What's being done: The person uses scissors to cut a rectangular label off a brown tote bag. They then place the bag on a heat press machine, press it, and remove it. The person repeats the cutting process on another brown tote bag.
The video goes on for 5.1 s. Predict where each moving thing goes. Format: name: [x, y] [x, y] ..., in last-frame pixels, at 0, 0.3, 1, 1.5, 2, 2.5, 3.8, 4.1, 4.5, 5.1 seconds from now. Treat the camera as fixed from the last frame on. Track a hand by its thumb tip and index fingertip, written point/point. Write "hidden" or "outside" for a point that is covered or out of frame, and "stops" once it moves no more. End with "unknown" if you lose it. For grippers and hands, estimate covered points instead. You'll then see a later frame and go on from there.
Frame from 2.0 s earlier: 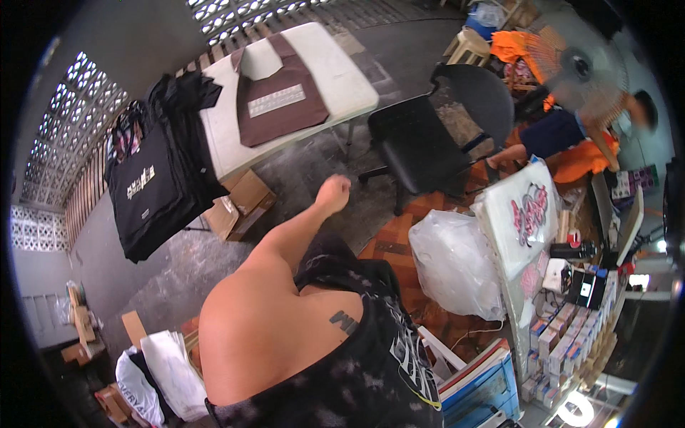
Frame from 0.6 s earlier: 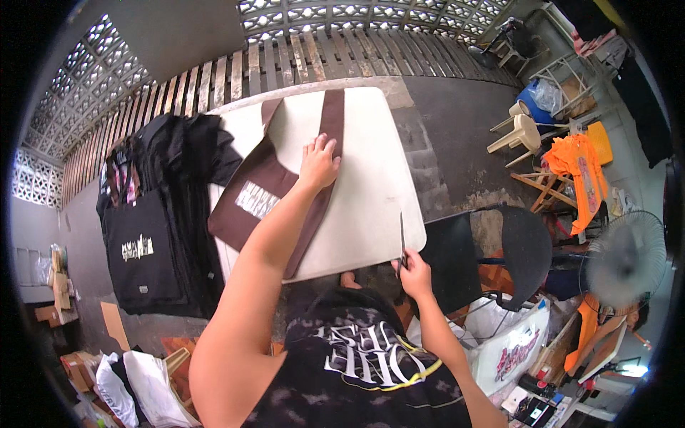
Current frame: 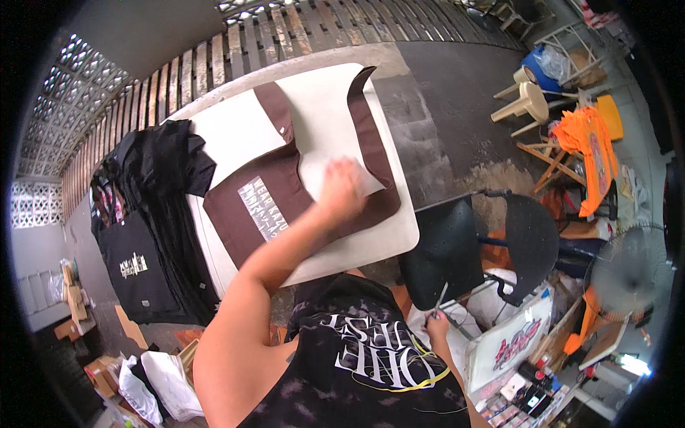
brown tote bag: [280, 203] [290, 216] [310, 189] [298, 194] stops
black-handled scissors: [439, 304] [413, 313] [409, 331] [401, 362] [402, 286] [368, 286] hidden hidden [438, 399] [459, 391]
left hand: [362, 192]/[359, 168] [296, 102]/[298, 98] [403, 147]/[382, 130] [429, 312]/[433, 306] [389, 302]/[387, 300] [350, 297]/[350, 293] [453, 367]/[453, 361] [470, 379]/[470, 376] [460, 395]/[460, 396] [453, 392]/[451, 395]
right hand: [425, 314]/[432, 311] [402, 324]/[411, 318] [394, 336]/[399, 335] [393, 362]/[406, 364] outside outside outside outside outside outside

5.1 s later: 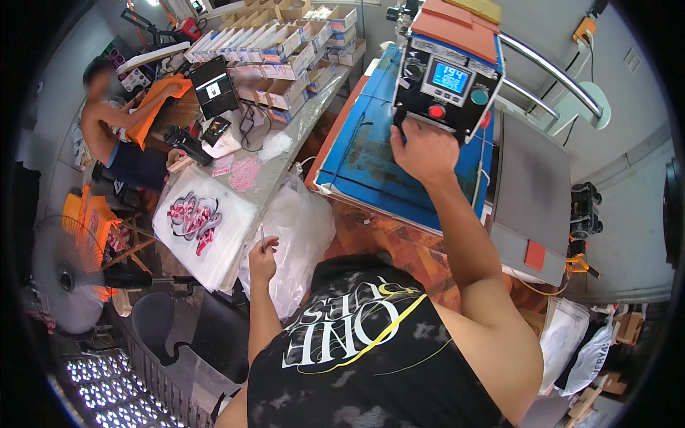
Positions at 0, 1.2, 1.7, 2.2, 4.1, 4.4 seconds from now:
black-handled scissors: [263, 240] hidden [156, 342] hidden [284, 330] [306, 298]
black printed tote bag: hidden [419, 70] [260, 161] outside hidden outside
blue heat press swing head with control panel: [428, 112] [554, 153] stops
left hand: [270, 245]/[277, 237] [400, 32]/[396, 38] [170, 324]/[181, 310] unknown
right hand: [398, 129]/[413, 134] [499, 124]/[517, 102] [269, 130]/[246, 100] outside [297, 334]/[291, 327] [312, 306]/[308, 299]

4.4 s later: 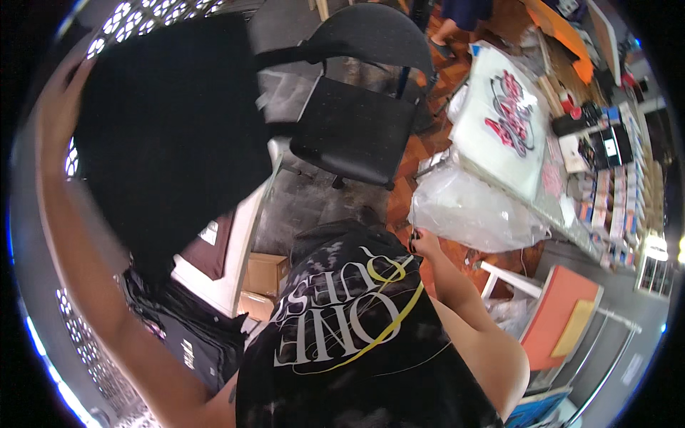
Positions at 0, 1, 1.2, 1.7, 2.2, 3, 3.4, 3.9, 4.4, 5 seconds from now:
brown tote bag: [212, 244] [203, 218] [199, 213] [202, 213] [195, 219] [204, 208] stops
black-handled scissors: [413, 231] [314, 184] [258, 219] [256, 238] [224, 208] [251, 205] [251, 237] [242, 233] [221, 221] [203, 209]
black printed tote bag: [171, 139] [328, 137] stops
rectangular lettered transfer label: [209, 232] [200, 225] [198, 218] [197, 217] [188, 222] [197, 214] stops
left hand: [87, 87]/[84, 79] [215, 247]/[201, 242] [214, 241]/[201, 233] [218, 246]/[215, 231] [190, 258]/[188, 246] [216, 235]/[205, 225] [218, 232]/[213, 223] stops
right hand: [407, 239]/[411, 231] [325, 202]/[319, 189] [269, 232]/[265, 224] [262, 247]/[262, 240] [236, 212]/[220, 201] [260, 211]/[253, 204] [256, 247]/[257, 240] [247, 241]/[250, 240] [223, 227]/[227, 228] [204, 213]/[209, 214]

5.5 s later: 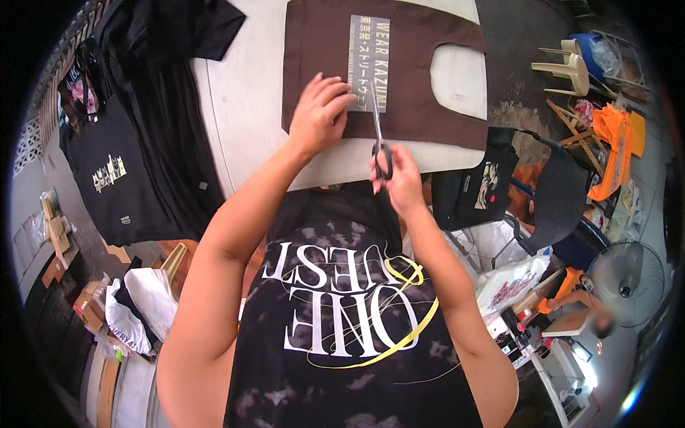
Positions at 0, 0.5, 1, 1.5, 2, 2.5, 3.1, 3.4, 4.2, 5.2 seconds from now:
brown tote bag: [375, 70] [375, 70] [375, 70] [375, 70] [375, 70] [375, 70] [366, 88] [375, 83] [359, 87] [359, 87]
black-handled scissors: [379, 139] [355, 160] [354, 159] [358, 120] [363, 84] [384, 45] [383, 140] [416, 158] [397, 145] [395, 142]
rectangular lettered transfer label: [368, 64] [368, 64] [368, 64] [368, 64] [368, 64] [368, 64] [366, 74] [374, 70] [359, 79] [359, 79]
left hand: [343, 109]/[353, 98] [331, 120]/[348, 109] [332, 122]/[347, 110] [334, 123]/[347, 110] [333, 125]/[345, 113] [333, 125]/[346, 112] [289, 35]/[298, 14] [363, 109]/[370, 77] [379, 113]/[392, 90] unknown
right hand: [379, 153]/[377, 150] [353, 178]/[350, 170] [350, 174]/[348, 167] [356, 136]/[352, 134] [359, 95]/[356, 98] [385, 59]/[383, 53] [375, 156]/[381, 145] [418, 174]/[412, 168] [400, 164]/[393, 159] [396, 160]/[390, 155]

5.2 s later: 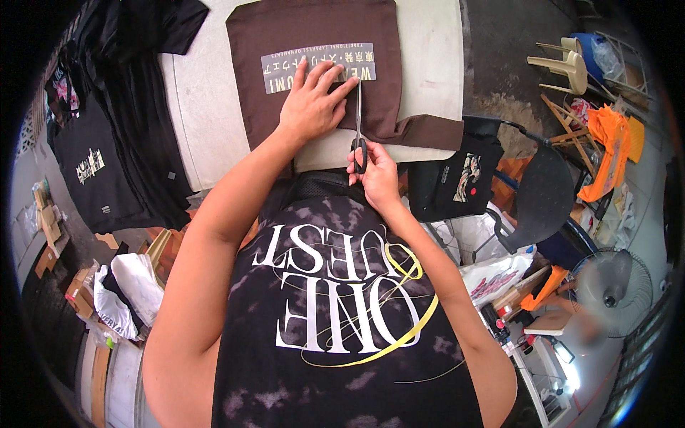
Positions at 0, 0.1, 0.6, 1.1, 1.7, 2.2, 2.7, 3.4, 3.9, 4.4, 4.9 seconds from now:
black-handled scissors: [359, 131] [360, 128] [362, 118] [361, 140] [355, 129] [355, 118] [355, 117] [355, 134] [353, 131] [350, 116] [345, 135]
right hand: [358, 149]/[354, 144] [358, 146]/[355, 140] [360, 134]/[357, 129] [363, 158]/[360, 153] [355, 146]/[351, 140] [354, 136]/[352, 132] [354, 134]/[351, 128] [355, 152]/[352, 146] [353, 149]/[350, 144] [350, 134]/[347, 127] [347, 153]/[344, 147]

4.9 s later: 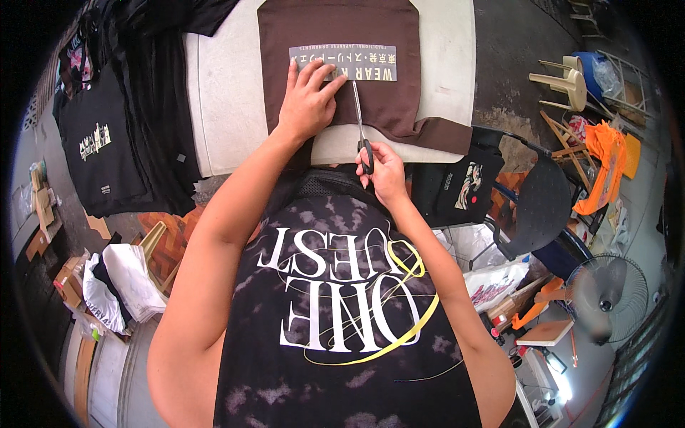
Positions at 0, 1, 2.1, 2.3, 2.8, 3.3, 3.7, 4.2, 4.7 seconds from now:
black-handled scissors: [361, 133] [358, 116] [357, 101] [357, 101] [358, 100] [368, 100] [368, 99] stops
left hand: [328, 95]/[344, 77] [329, 97]/[347, 77] [333, 87]/[346, 63] stops
right hand: [363, 149]/[359, 145] [358, 131]/[357, 130] [355, 115]/[352, 112] [355, 115]/[353, 112] [356, 115]/[354, 112] [373, 109]/[367, 113] [367, 112]/[363, 110] [367, 109]/[362, 106] [365, 106]/[363, 106]

